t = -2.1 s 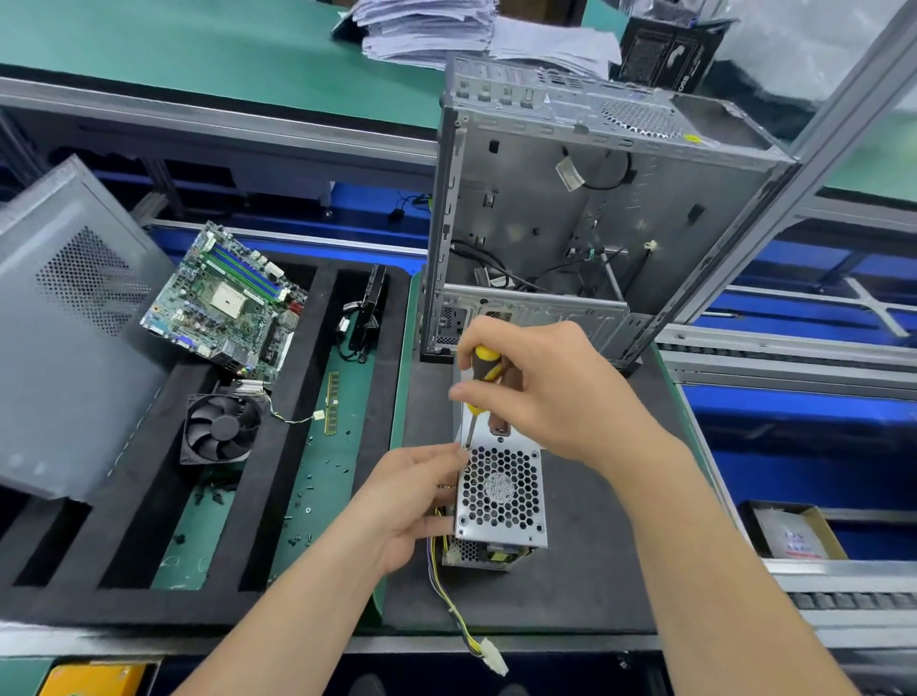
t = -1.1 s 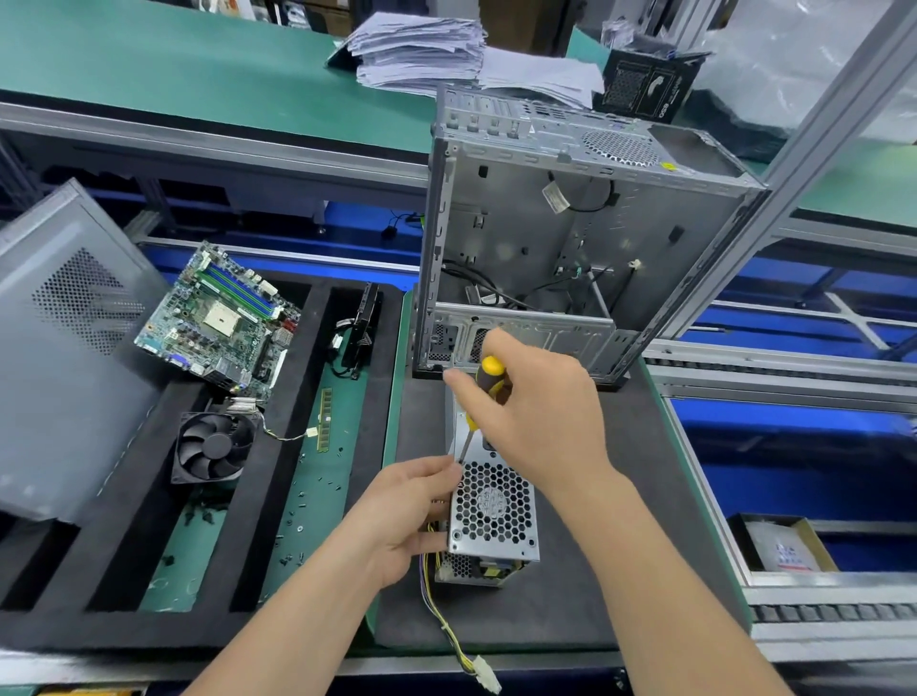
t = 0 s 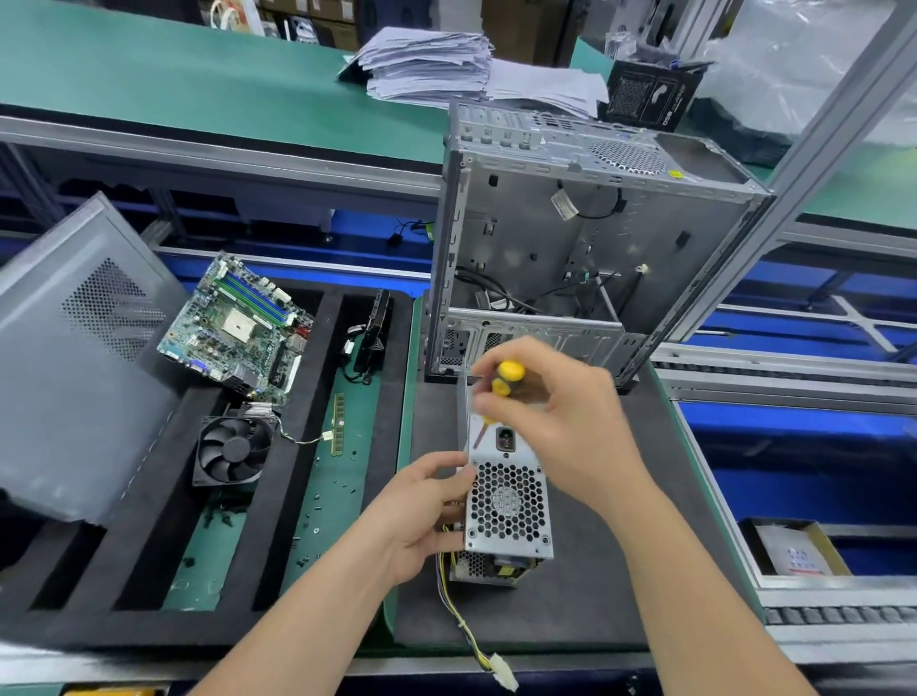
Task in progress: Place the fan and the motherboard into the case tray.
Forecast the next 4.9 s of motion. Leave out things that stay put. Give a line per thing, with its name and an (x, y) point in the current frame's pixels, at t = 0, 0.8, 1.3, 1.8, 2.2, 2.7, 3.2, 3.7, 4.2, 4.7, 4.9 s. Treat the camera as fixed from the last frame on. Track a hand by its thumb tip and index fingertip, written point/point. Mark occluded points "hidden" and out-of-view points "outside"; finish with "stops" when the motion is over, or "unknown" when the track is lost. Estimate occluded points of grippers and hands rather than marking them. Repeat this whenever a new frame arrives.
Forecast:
yellow and black screwdriver: (497, 395) (598, 500) (604, 516) (604, 516) (604, 516) (604, 516) (604, 516) (604, 544) (624, 446) (555, 456) (547, 455)
small black screw: hidden hidden hidden hidden hidden (306, 475) (367, 429) (466, 419) (485, 423) (470, 442) (460, 440)
left hand: (478, 470)/(478, 462) (314, 508)/(332, 490) (249, 509)/(275, 493) (239, 506)/(259, 492) (236, 508)/(257, 495) (278, 485)/(285, 473) (359, 434)/(365, 425) (456, 426)/(465, 417) (479, 427)/(487, 429) (467, 439)/(477, 440) (455, 438)/(466, 439)
right hand: (476, 400)/(482, 380) (596, 519)/(605, 513) (536, 376)/(536, 369) (310, 518)/(296, 522) (315, 528)/(311, 523) (313, 471)/(312, 477) (367, 436)/(361, 441) (590, 474)/(601, 471) (646, 456)/(642, 445) (581, 467)/(580, 463) (571, 466)/(568, 458)

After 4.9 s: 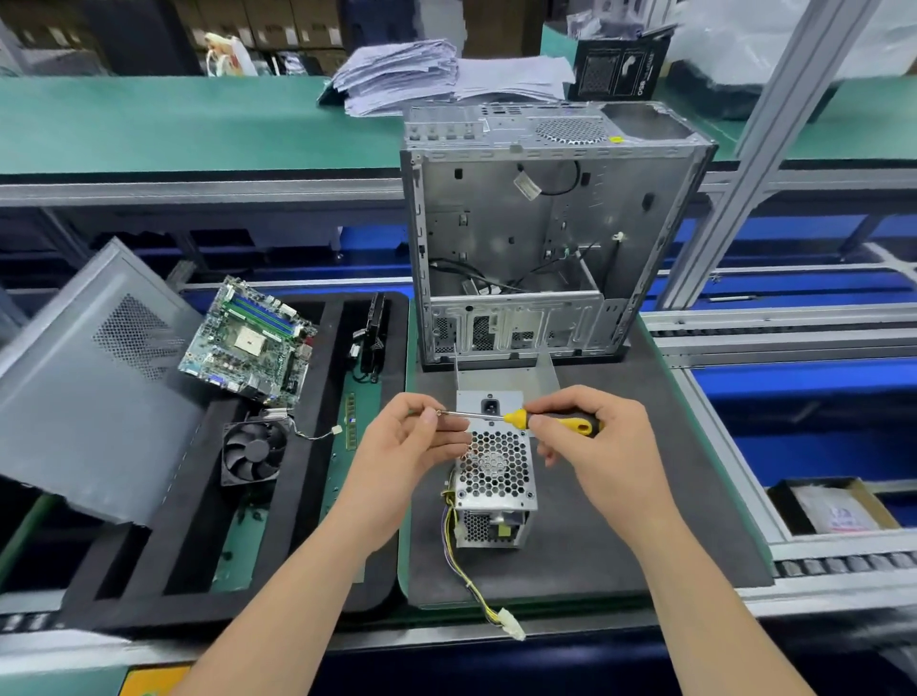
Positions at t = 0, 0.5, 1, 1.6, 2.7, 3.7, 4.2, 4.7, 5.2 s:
yellow and black screwdriver: (524, 419) (523, 427) (542, 375) (555, 365) (508, 409) (517, 416) (510, 421) (502, 426) (488, 427)
small black screw: (438, 412) (441, 420) (468, 411) (486, 406) (466, 473) (473, 476) (466, 480) (459, 496) (454, 498)
left hand: (433, 411)/(444, 411) (433, 420)/(445, 423) (458, 407)/(470, 413) (481, 406)/(492, 406) (453, 504)/(456, 492) (476, 516)/(461, 498) (470, 520)/(462, 498) (473, 518)/(474, 500) (474, 514)/(476, 501)
right hand: (535, 421)/(529, 414) (526, 435)/(516, 420) (534, 357)/(547, 365) (549, 343)/(568, 357) (495, 395)/(514, 397) (507, 402)/(527, 402) (499, 408)/(518, 407) (487, 418)/(508, 416) (469, 429)/(480, 417)

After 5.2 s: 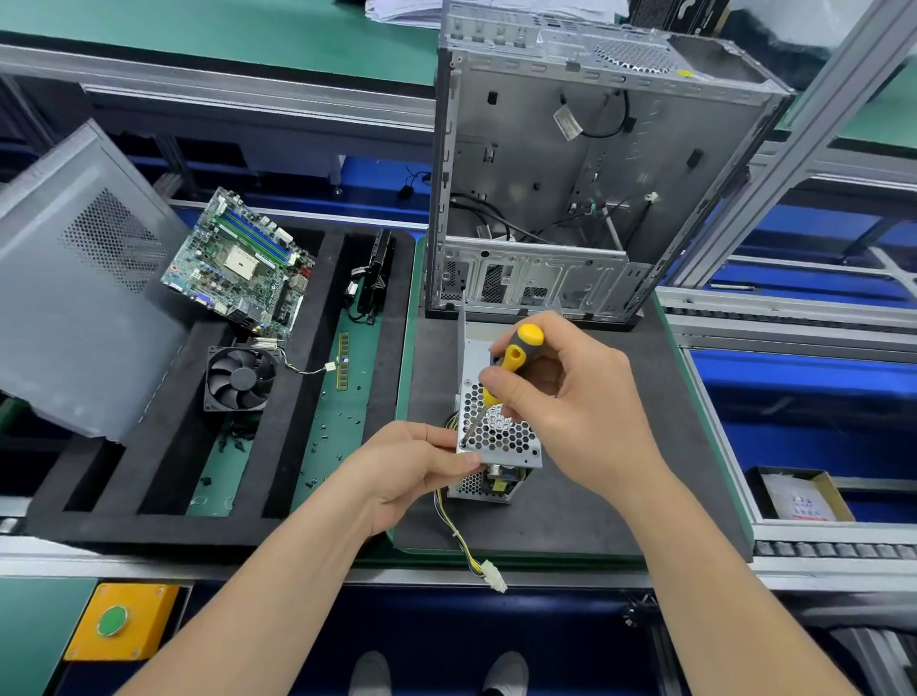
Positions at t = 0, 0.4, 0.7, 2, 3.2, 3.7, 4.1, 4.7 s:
yellow and black screwdriver: (502, 379) (486, 377) (487, 375) (478, 370) (482, 371) (484, 385) (483, 378) (478, 390)
left hand: (475, 466)/(477, 453) (477, 464)/(481, 455) (468, 453)/(484, 449) (465, 447)/(480, 456) (469, 443)/(487, 451) (468, 448)/(485, 452) stops
right hand: (489, 377)/(503, 364) (469, 385)/(473, 360) (471, 382)/(472, 357) (450, 378)/(474, 365) (432, 382)/(490, 358) (479, 397)/(459, 390) (455, 368)/(454, 341) (477, 395)/(458, 373)

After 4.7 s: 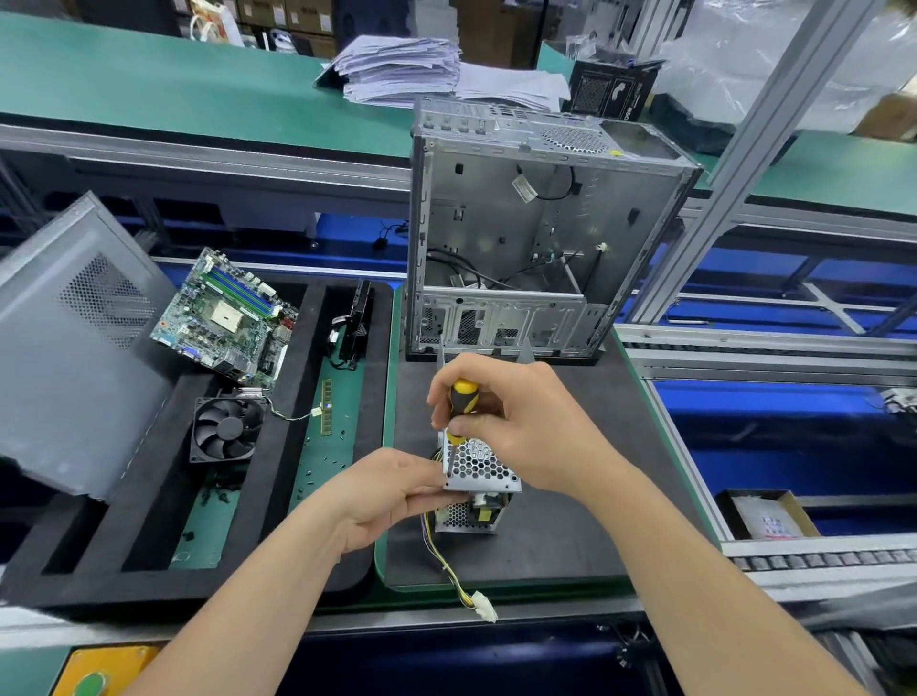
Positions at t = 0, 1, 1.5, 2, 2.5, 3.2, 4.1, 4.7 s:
yellow and black screwdriver: (460, 416) (579, 457) (565, 446) (565, 446) hidden hidden hidden (565, 469)
small black screw: hidden hidden hidden hidden hidden hidden (406, 329) (514, 376)
left hand: (456, 479)/(475, 481) (367, 444)/(372, 442) (326, 459)/(340, 452) (269, 449)/(289, 437) (262, 451)/(285, 432) (260, 445)/(283, 429) (369, 357)/(368, 351) (513, 376)/(516, 384)
right hand: (459, 424)/(442, 405) (572, 456)/(581, 465) (564, 424)/(580, 424) (384, 335)/(379, 341) (339, 430)/(326, 437) (315, 481)/(324, 471) (414, 329)/(416, 359) (551, 467)/(580, 454)

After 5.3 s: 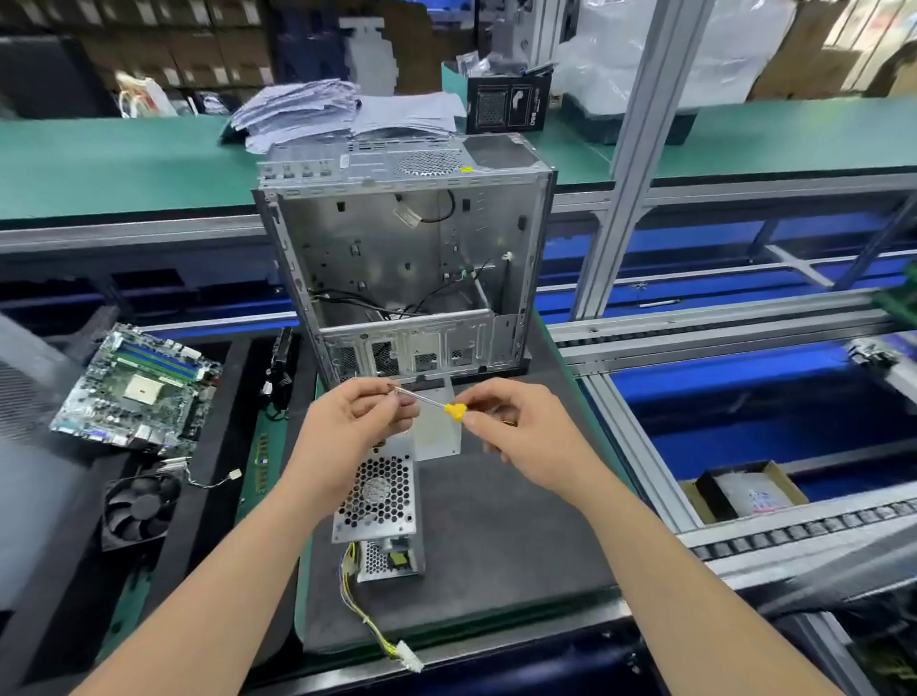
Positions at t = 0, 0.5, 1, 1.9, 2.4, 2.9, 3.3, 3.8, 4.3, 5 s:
yellow and black screwdriver: (457, 412) (410, 423) (384, 440) (402, 377) (405, 387) (384, 392) (380, 393) (380, 392) (379, 400) (375, 403)
small black screw: (396, 387) (363, 400) (354, 414) (417, 443) (420, 451) (408, 456) stops
left hand: (394, 399)/(394, 393) (342, 403)/(351, 400) (321, 417)/(327, 415) (390, 441)/(400, 443) (349, 451)/(408, 441) (369, 455)/(336, 433) (400, 453)/(391, 441) stops
right hand: (464, 414)/(458, 409) (422, 427)/(415, 420) (406, 442)/(394, 427) (410, 360)/(418, 362) (404, 377)/(412, 376) (387, 390)/(370, 367) (356, 390)/(370, 375) (368, 380)/(404, 374) (398, 395)/(371, 390) (375, 401)/(368, 392)

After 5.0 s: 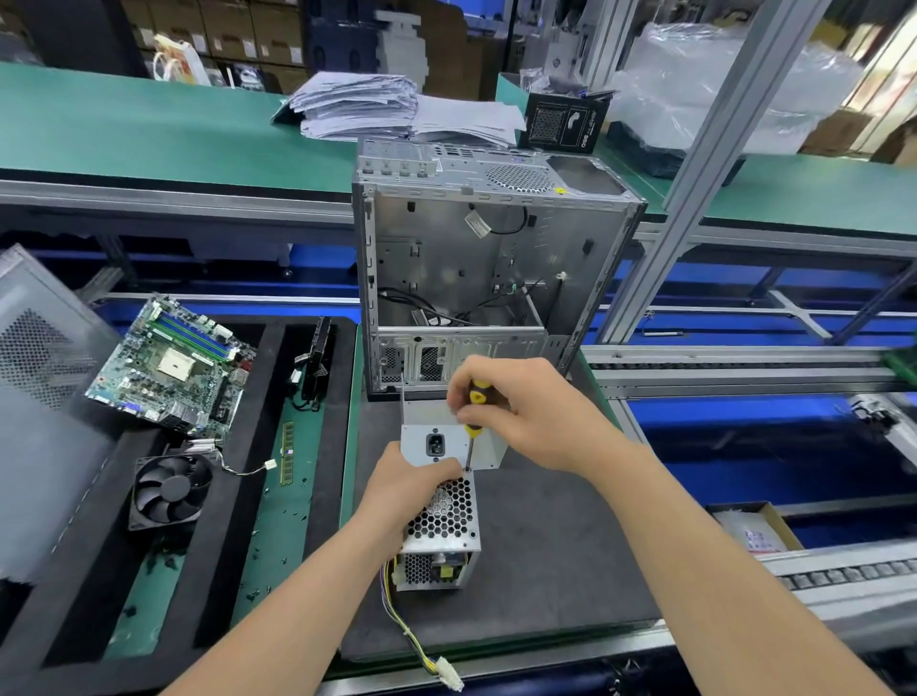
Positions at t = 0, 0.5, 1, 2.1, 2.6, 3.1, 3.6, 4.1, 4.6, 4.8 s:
yellow and black screwdriver: (474, 418) (470, 416) (491, 402) (536, 552) (536, 552) (536, 552) (536, 552) hidden hidden hidden
left hand: (462, 467)/(453, 452) (462, 470)/(453, 456) (457, 463)/(421, 438) (328, 463)/(356, 443) (195, 538)/(226, 518) (202, 537)/(217, 528) (189, 544)/(200, 527) stops
right hand: (464, 414)/(460, 405) (462, 421)/(451, 407) (474, 399)/(479, 392) (534, 486)/(553, 480) (338, 390)/(340, 387) (294, 520)/(283, 521) (271, 572)/(255, 582) (277, 587)/(269, 577) (290, 593)/(273, 596) (278, 565)/(271, 568)

